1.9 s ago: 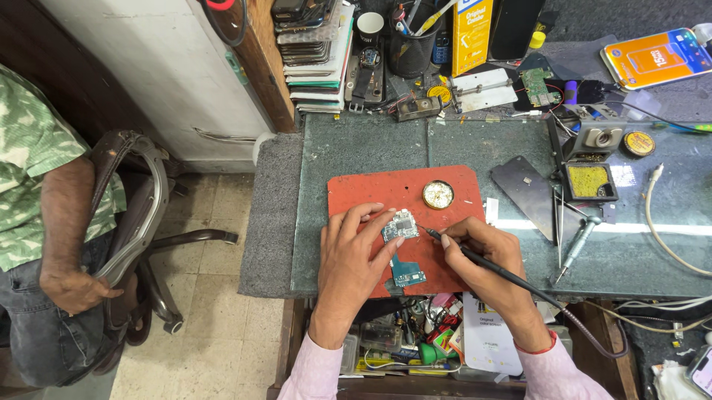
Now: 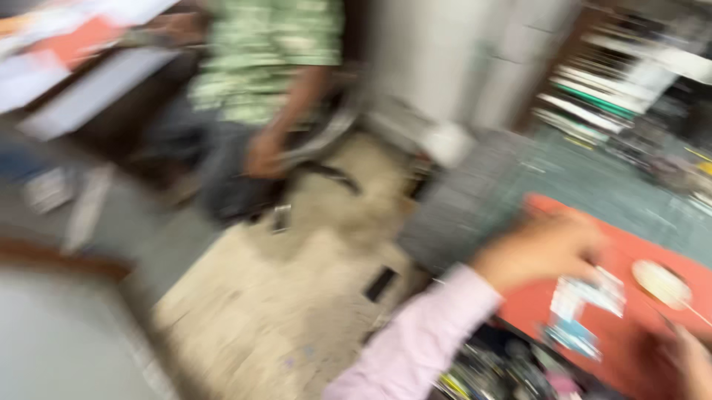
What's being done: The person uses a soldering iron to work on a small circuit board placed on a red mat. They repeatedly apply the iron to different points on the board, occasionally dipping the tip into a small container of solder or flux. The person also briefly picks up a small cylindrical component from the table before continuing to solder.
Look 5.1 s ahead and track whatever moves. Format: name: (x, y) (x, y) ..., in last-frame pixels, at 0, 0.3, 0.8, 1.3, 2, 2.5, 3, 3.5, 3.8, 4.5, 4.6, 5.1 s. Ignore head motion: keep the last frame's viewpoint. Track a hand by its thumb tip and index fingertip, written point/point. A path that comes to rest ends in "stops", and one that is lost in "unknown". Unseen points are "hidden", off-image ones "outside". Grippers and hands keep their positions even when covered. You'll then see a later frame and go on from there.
black soldering iron: (703, 320) outside outside outside outside (678, 392) (675, 386) (664, 383) stops
left hand: (601, 281)/(603, 266) (595, 288)/(583, 270) (597, 288)/(585, 250) stops
right hand: (681, 339)/(683, 350) (709, 331)/outside (695, 319)/(698, 327) (697, 318)/(697, 327) (667, 347)/(669, 354) (626, 332)/(631, 339) (625, 328)/(632, 336) (615, 326)/(622, 333) (623, 330)/(629, 337) (616, 327)/(620, 334) stops

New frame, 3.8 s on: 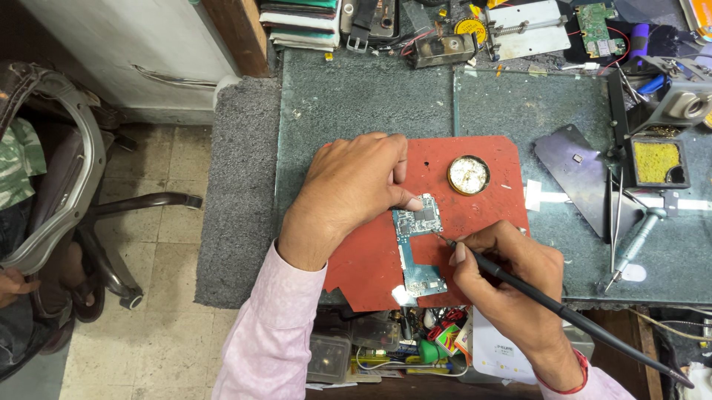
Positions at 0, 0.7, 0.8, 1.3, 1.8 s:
right hand: (461, 249)/(468, 253) (454, 252)/(460, 256) (454, 251)/(462, 255) (451, 252)/(459, 256) (445, 256)/(456, 256)

